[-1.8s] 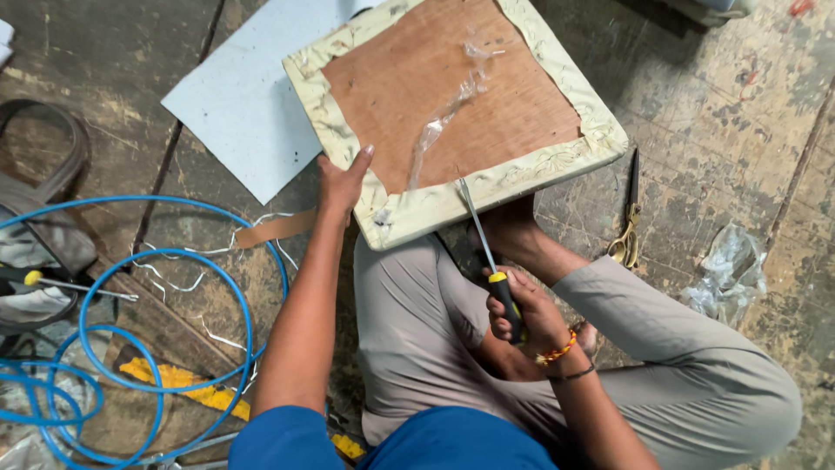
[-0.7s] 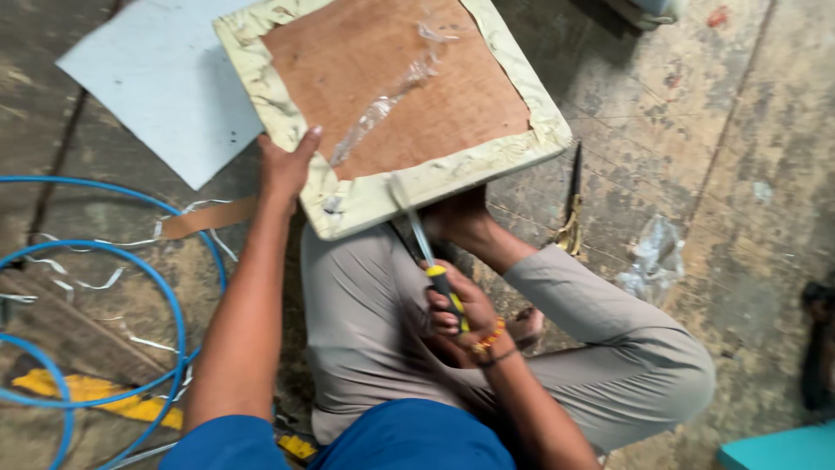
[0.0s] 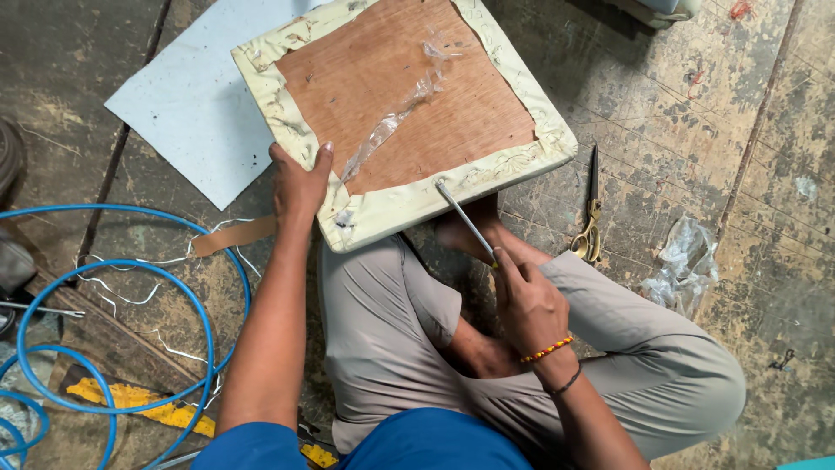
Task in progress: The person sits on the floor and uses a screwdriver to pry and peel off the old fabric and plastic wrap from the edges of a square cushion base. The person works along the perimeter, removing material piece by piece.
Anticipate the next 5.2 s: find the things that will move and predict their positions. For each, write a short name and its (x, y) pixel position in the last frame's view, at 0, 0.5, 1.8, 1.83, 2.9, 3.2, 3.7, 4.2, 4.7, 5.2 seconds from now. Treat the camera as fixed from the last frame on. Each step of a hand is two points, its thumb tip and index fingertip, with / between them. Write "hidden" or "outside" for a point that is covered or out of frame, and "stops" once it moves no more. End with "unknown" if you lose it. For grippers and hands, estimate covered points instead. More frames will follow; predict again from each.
long black and yellow screwdriver: (494, 256) (481, 262) (497, 262) (497, 261) (525, 243) (503, 254) (512, 249) (506, 273) (548, 267) (540, 255)
left hand: (331, 149)/(276, 147) (332, 149)/(274, 145) (328, 151)/(277, 148) (328, 150)/(277, 147) (330, 150)/(277, 146) (329, 146)/(274, 139) (326, 140)/(248, 122) (493, 180)/(492, 179) (446, 138)/(450, 143) (479, 147)/(469, 157)
right hand: (498, 275)/(497, 251) (491, 267)/(479, 254) (516, 269)/(491, 259) (514, 269)/(490, 259) (528, 260)/(527, 239) (520, 261)/(499, 248) (533, 257)/(508, 248) (529, 279)/(499, 277) (546, 287)/(560, 263) (545, 280)/(544, 251)

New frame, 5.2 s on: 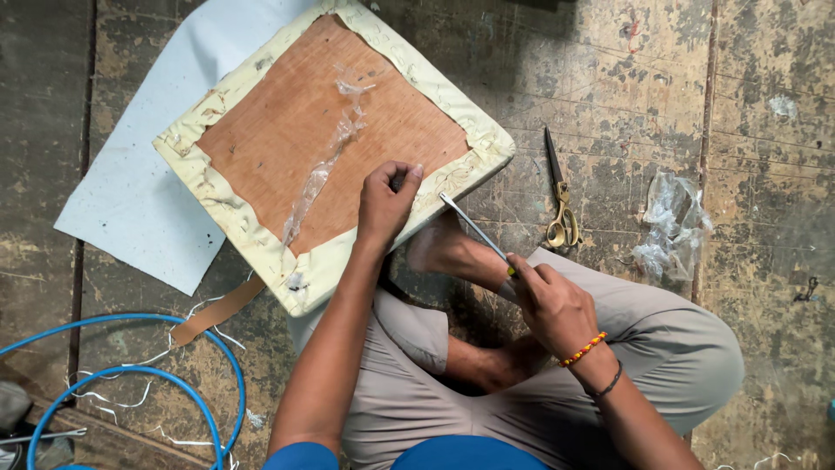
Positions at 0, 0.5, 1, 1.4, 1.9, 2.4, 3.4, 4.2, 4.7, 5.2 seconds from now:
long black and yellow screwdriver: (506, 261) (506, 251) (476, 271) (471, 274) (491, 272) (511, 241) (474, 259) (506, 278) (494, 241) (468, 254)
left hand: (419, 169)/(414, 179) (417, 175)/(413, 180) (423, 176)/(414, 181) (419, 166)/(416, 187) (400, 157)/(405, 176) (411, 157)/(411, 164) (395, 158)/(398, 162) (438, 150)/(430, 155) (397, 148)/(399, 145) (390, 136)/(394, 147)
right hand: (518, 285)/(508, 257) (524, 277)/(509, 248) (493, 277)/(469, 272) (486, 281)/(463, 273) (495, 283)/(495, 260) (513, 259)/(509, 236) (493, 265)/(466, 258) (505, 294)/(510, 268) (496, 260)/(495, 237) (484, 258)/(459, 249)

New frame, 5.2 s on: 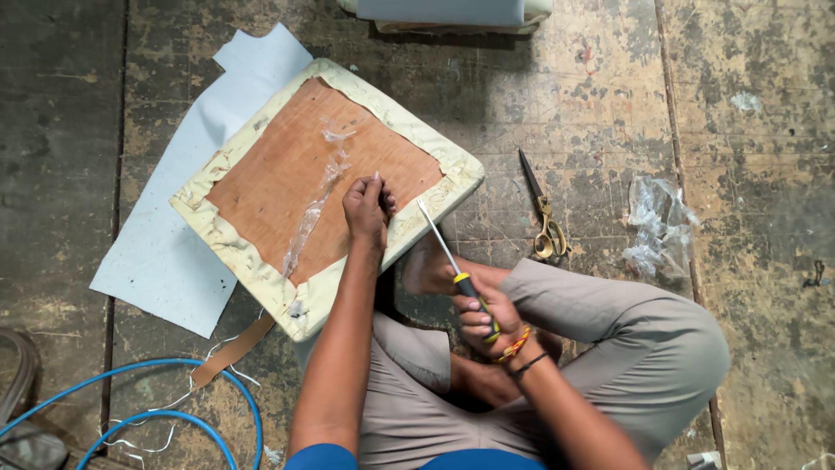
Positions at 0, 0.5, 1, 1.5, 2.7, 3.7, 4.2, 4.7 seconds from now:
long black and yellow screwdriver: (459, 273) (459, 274) (512, 251) (505, 245) (501, 243) (476, 253) (471, 262) (508, 280)
left hand: (376, 174)/(381, 184) (413, 173)/(418, 202) (391, 166)/(403, 192) (395, 171)/(406, 193) (438, 197)/(424, 195) (422, 157)/(418, 173) (445, 167)/(436, 192) (428, 188)/(420, 189)
right hand: (475, 275)/(450, 269) (473, 279)/(450, 274) (518, 275)/(515, 249) (510, 264)/(507, 244) (503, 260)/(501, 239) (492, 261)/(470, 251) (484, 267)/(467, 259) (516, 295)/(504, 276)

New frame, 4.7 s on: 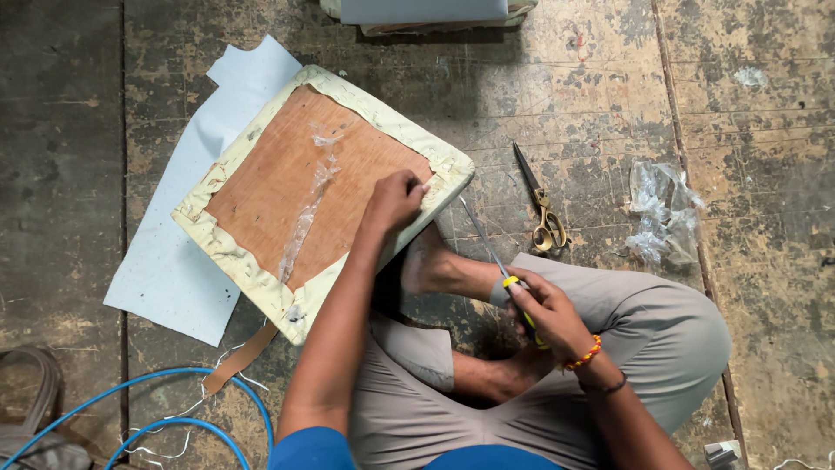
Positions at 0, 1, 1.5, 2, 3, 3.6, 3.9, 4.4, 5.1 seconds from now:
square plywood cushion base with cream fabric edges: (322, 193) (328, 193) (328, 193) (328, 193) (332, 185) (328, 187) (339, 215) (336, 218) (329, 218)
long black and yellow screwdriver: (506, 275) (616, 254) (754, 250) (541, 230) (462, 230) (467, 181) (565, 217) (553, 322) (522, 326)
left hand: (422, 188)/(415, 189) (508, 201)/(512, 201) (591, 188)/(578, 180) (495, 128)/(519, 144) (215, 247)/(242, 239) (269, 264)/(260, 252) (380, 287)/(353, 283) (469, 299)/(467, 286) (449, 269)/(453, 258)
right hand: (514, 290)/(502, 271) (624, 280)/(615, 252) (760, 268)/(749, 240) (536, 251)/(550, 227) (442, 250)/(449, 241) (445, 196)/(448, 189) (539, 240)/(544, 228) (566, 353)/(558, 310) (530, 354)/(520, 314)

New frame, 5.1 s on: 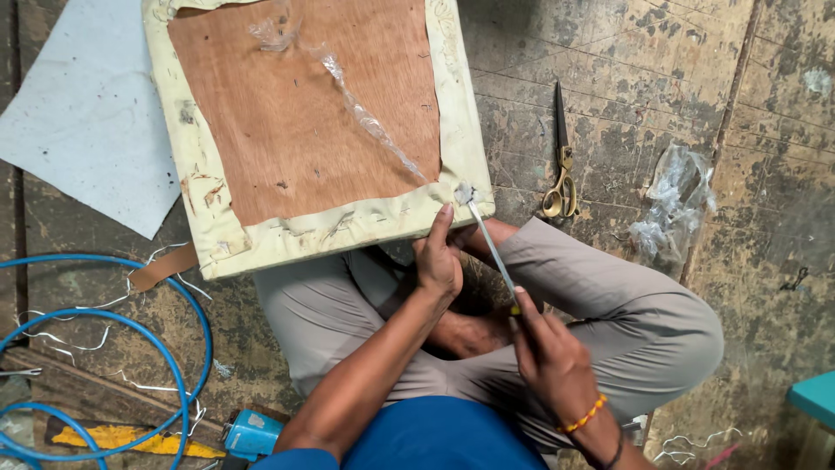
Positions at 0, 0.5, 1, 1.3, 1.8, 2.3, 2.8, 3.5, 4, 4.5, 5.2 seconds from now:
square plywood cushion base with cream fabric edges: (313, 111) (315, 112) (314, 110) (313, 107) (316, 110) (300, 119) (292, 147) (283, 133) (279, 127) (271, 131) (268, 139)
long black and yellow screwdriver: (514, 295) (518, 287) (535, 283) (515, 287) (677, 218) (535, 287) (519, 283) (479, 315) (457, 319) (464, 310) (463, 303)
left hand: (444, 209)/(449, 197) (445, 208)/(445, 194) (439, 202)/(448, 193) (437, 200)/(448, 192) (435, 197)/(443, 189) (401, 236)/(408, 222) (372, 268)/(379, 251) (353, 257)/(364, 241) (352, 248)/(366, 236) (360, 242)/(375, 231) (366, 237)/(383, 226)
right hand: (513, 324)/(516, 282) (545, 318)/(518, 290) (546, 321)/(542, 280) (525, 304)/(510, 276) (686, 264)/(676, 229) (555, 326)/(542, 280) (556, 310)/(519, 284) (492, 335)/(473, 306) (470, 338)/(462, 311) (486, 326)/(463, 304) (482, 316)/(461, 297)

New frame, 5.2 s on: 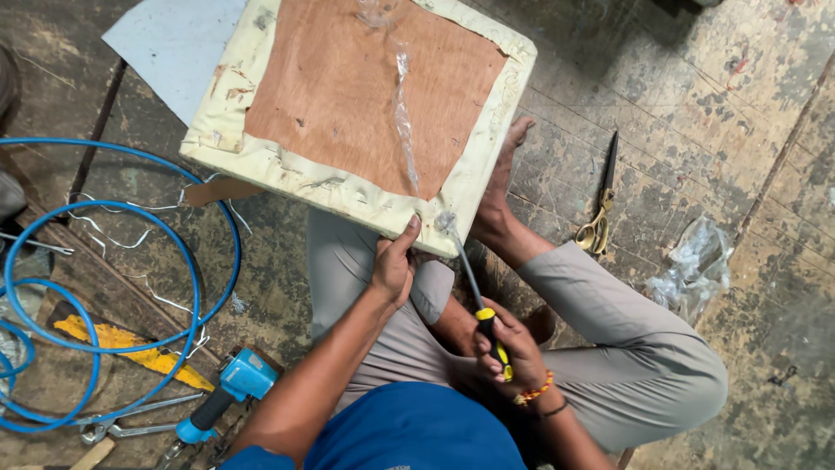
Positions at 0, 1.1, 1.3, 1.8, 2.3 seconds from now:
long black and yellow screwdriver: (481, 307) (483, 327) (539, 324) (350, 239) (123, 357)
left hand: (413, 218)/(428, 214) (389, 223)/(412, 219) (444, 277)/(455, 273) (370, 245)/(373, 242) (136, 354)/(137, 362)
right hand: (498, 323)/(481, 301) (491, 353)/(494, 322) (528, 366)/(545, 332) (452, 185)/(502, 133) (506, 134)/(474, 94)

